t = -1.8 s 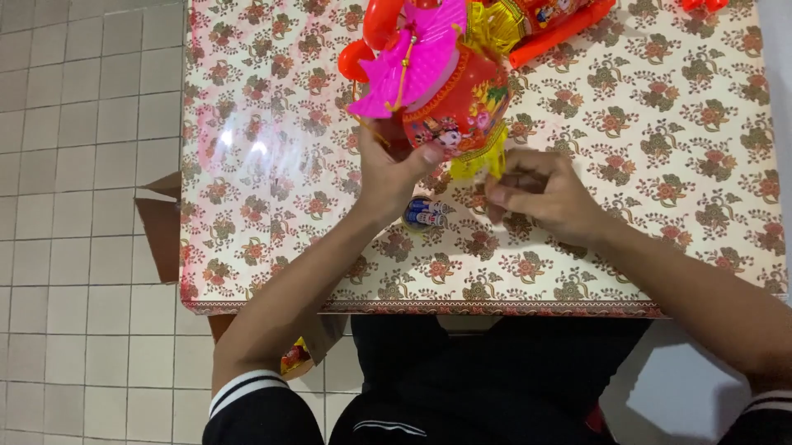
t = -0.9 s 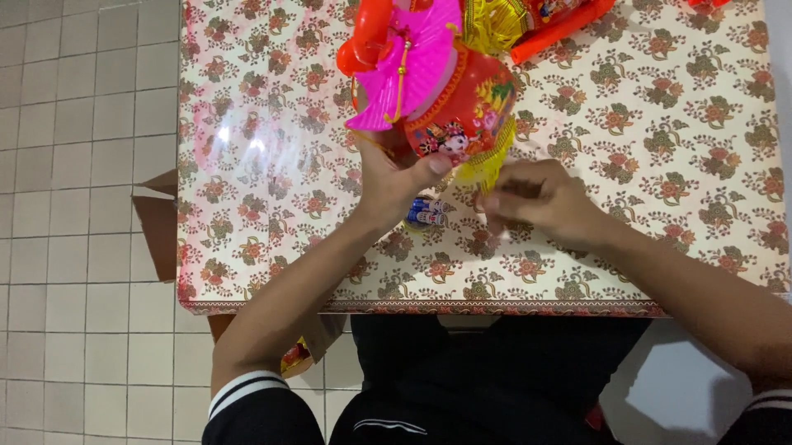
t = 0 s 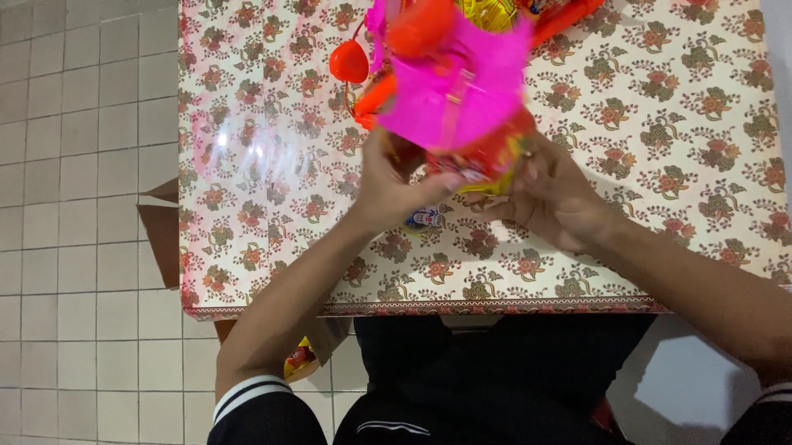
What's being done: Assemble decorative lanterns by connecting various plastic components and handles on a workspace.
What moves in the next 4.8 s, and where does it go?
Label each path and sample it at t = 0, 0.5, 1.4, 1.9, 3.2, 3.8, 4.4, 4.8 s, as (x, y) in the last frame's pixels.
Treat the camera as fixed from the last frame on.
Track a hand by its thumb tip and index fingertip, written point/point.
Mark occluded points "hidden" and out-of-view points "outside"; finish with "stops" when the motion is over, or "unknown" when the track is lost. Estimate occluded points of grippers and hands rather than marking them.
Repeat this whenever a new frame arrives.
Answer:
red lantern with pink roof and orange handle: (468, 109) (408, 79) (471, 120) (441, 97) (448, 96) (504, 141) (459, 97) (445, 90)
left hand: (460, 193)/(443, 116) (396, 132)/(373, 69) (483, 202)/(433, 99) (460, 180)/(393, 89) (456, 168)/(418, 95) (493, 195)/(461, 118) (468, 155)/(418, 87) (459, 148)/(411, 81)
right hand: (524, 160)/(484, 138) (488, 187)/(490, 189) (490, 208)/(473, 192) (481, 210)/(490, 225) (519, 160)/(507, 178) (530, 160)/(549, 165) (506, 175)/(504, 159) (493, 202)/(480, 202)

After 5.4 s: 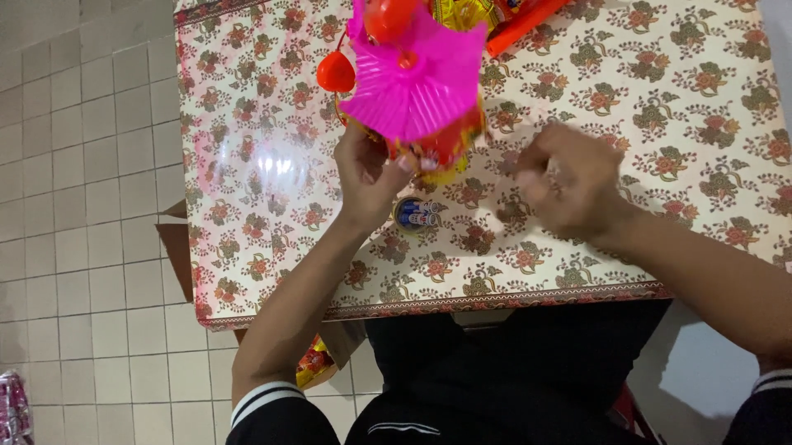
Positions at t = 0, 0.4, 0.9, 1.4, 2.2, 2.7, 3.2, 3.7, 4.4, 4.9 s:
red lantern with pink roof and orange handle: (423, 99) (455, 134) (396, 160) (418, 184) (400, 203) (400, 147) (423, 129) (405, 127) (426, 143) (421, 132)
left hand: (410, 156)/(396, 110) (426, 184)/(433, 143) (414, 143)/(424, 119) (393, 180)/(404, 155) (389, 176)/(403, 147) (378, 145)/(393, 115) (369, 133)/(394, 94) (358, 141)/(376, 109) (377, 158)/(389, 136) (370, 149)/(378, 121)
right hand: (519, 169)/(516, 170) (509, 143)/(508, 150) (497, 186)/(499, 179) (492, 198)/(497, 198) (479, 197)/(456, 180) (513, 145)/(523, 134) (490, 188)/(486, 170) (480, 193)/(478, 179) (474, 236)/(472, 214) (472, 216)/(472, 204)

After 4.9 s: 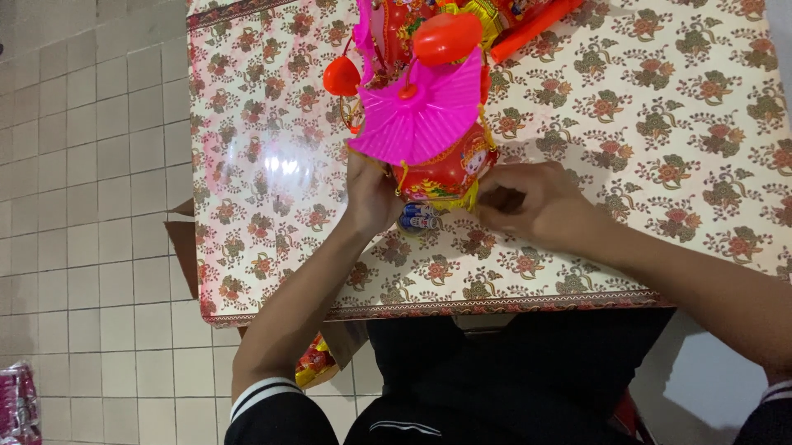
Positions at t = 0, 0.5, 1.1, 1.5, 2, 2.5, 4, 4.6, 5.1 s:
red lantern with pink roof and orange handle: (431, 133) (425, 127) (440, 120) (427, 110) (448, 121) (453, 143) (439, 144) (472, 117) (446, 124)
left hand: (380, 150)/(388, 122) (368, 141)/(381, 116) (381, 135)/(405, 105) (370, 134)/(386, 102) (397, 154)/(408, 109) (402, 145)/(422, 122) (390, 161)/(418, 108) (421, 133)/(416, 114) (386, 190)/(381, 170)
right hand: (480, 219)/(481, 206) (473, 214)/(476, 202) (469, 217)/(459, 186) (478, 225)/(470, 217) (475, 212)/(484, 227) (503, 154)/(510, 115) (528, 144)/(515, 103) (508, 130)/(505, 77) (500, 110)/(480, 80)

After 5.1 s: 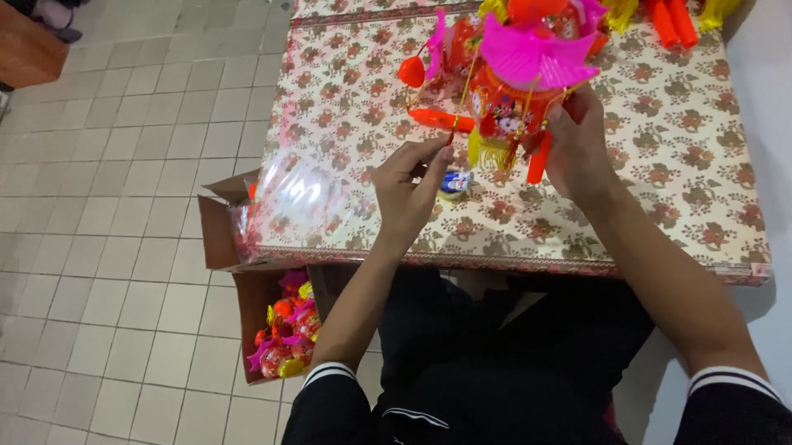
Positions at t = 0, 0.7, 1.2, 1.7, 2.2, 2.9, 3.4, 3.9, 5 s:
red lantern with pink roof and orange handle: (522, 84) (371, 136) (342, 118) (371, 138) (323, 172) hidden hidden hidden hidden
red lantern with pink roof and orange handle: (460, 47) hidden hidden hidden hidden hidden (452, 63) (487, 51) (544, 92)
left hand: (450, 152)/(448, 138) (395, 186)/(349, 125) (342, 135)/(328, 119) (371, 158)/(360, 137) (370, 191)/(378, 173) (394, 138)/(418, 111) (410, 78)/(398, 56) (431, 121)/(424, 104) (461, 184)/(458, 155)
right hand: (549, 101)/(532, 86) (407, 161)/(415, 90) (377, 106)/(371, 103) (394, 141)/(400, 124) (338, 145)/(329, 120) (505, 96)/(505, 87) (448, 91)/(462, 18) (453, 73)/(503, 15) (469, 175)/(467, 150)

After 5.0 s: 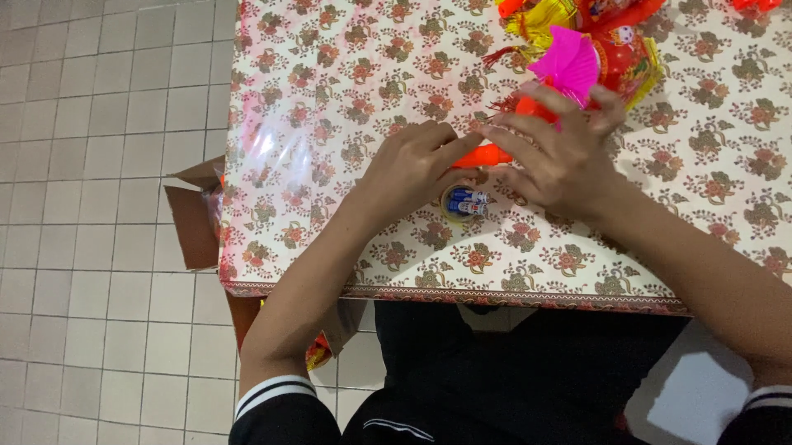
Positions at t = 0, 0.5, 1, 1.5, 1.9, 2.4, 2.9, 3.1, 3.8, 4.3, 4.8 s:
red lantern with pink roof and orange handle: (600, 64) (600, 69) (596, 81) (595, 70) (598, 70) (598, 70) (591, 71) (595, 70) (577, 77) (577, 83) (568, 87)
left hand: (481, 174)/(478, 139) (470, 174)/(472, 155) (455, 161)/(450, 199) (474, 182)/(473, 156) (469, 173)/(473, 158) (480, 187)/(466, 170) (474, 197)/(450, 178) (473, 192)/(454, 177) (439, 159)/(427, 145) (473, 177)/(476, 168) (455, 156)/(455, 153)
right hand: (492, 166)/(489, 132) (497, 171)/(505, 144) (502, 157)/(499, 159) (499, 178)/(504, 148) (498, 176)/(506, 147) (482, 193)/(491, 158) (486, 195)/(497, 162) (484, 189)/(490, 157) (507, 143)/(520, 112) (483, 168)/(488, 165) (498, 167)/(492, 133)

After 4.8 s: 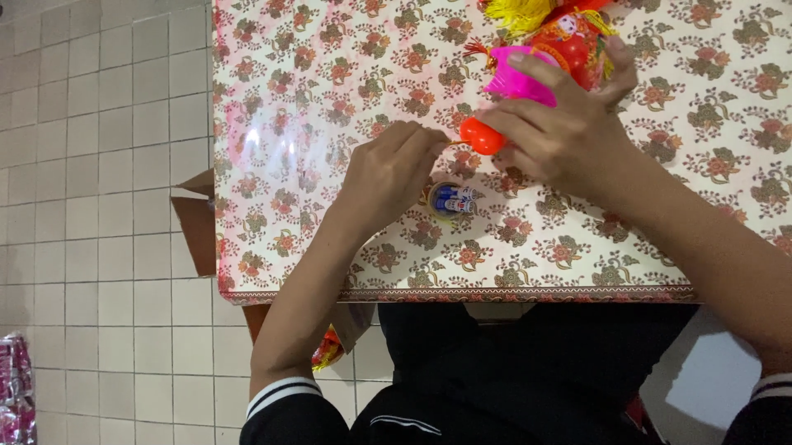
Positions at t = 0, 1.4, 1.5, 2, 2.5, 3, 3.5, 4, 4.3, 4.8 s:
red lantern with pink roof and orange handle: (557, 62) (528, 119) (528, 112) (522, 91) (503, 82) (505, 82) (496, 87) (498, 109) (490, 104) (480, 104)
left hand: (442, 145)/(442, 142) (451, 150)/(440, 130) (443, 138)/(430, 116) (426, 111)/(413, 86) (449, 137)/(435, 128) (469, 162)/(471, 164) (470, 157)/(435, 80) (496, 177)/(449, 102) (493, 167)/(446, 95) (483, 161)/(445, 107)
right hand: (490, 152)/(480, 117) (477, 133)/(491, 121) (520, 127)/(529, 71) (518, 123)/(530, 52) (513, 102)/(529, 48) (494, 135)/(542, 49) (499, 133)/(527, 68) (531, 99)/(540, 67) (525, 112)/(530, 106) (528, 87)/(525, 55)

